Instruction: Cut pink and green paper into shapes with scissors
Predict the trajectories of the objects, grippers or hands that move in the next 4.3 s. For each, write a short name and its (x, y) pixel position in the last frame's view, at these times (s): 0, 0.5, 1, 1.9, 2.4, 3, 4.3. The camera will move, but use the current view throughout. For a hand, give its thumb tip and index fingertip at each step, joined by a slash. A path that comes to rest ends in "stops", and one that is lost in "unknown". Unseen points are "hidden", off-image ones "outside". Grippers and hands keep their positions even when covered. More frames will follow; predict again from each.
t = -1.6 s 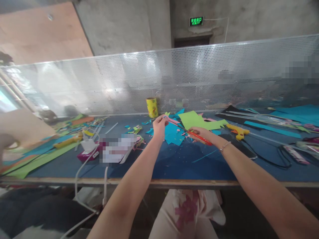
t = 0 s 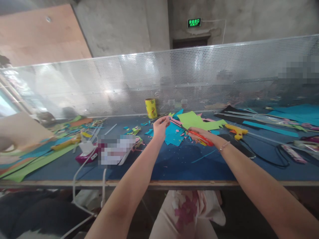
red-handled scissors: (197, 137) (197, 136) (199, 138) (201, 143) stops
pink paper strip: (174, 121) (174, 121) (170, 120) (186, 127) (185, 128) (197, 123) (187, 130)
left hand: (170, 118)/(169, 118) (169, 118)/(168, 117) (165, 117)/(164, 117) (186, 131)/(183, 124) (185, 133)/(183, 126) (185, 139)/(184, 132) (183, 130)/(183, 133)
right hand: (189, 135)/(188, 135) (190, 134)/(188, 134) (191, 140)/(189, 134) (189, 129)/(186, 130) (190, 129)/(187, 131) (195, 123)/(194, 124) (187, 131)/(187, 133)

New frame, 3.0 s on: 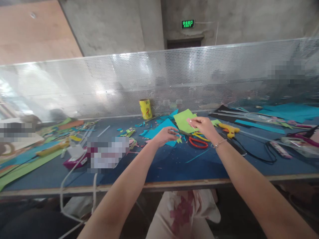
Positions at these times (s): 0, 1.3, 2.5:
pink paper strip: (191, 123) (182, 130) (182, 126)
left hand: (180, 139)/(179, 132) (177, 130)/(178, 133) (182, 132)/(181, 132)
right hand: (190, 123)/(188, 124) (182, 131)/(182, 133) (183, 128)/(185, 126)

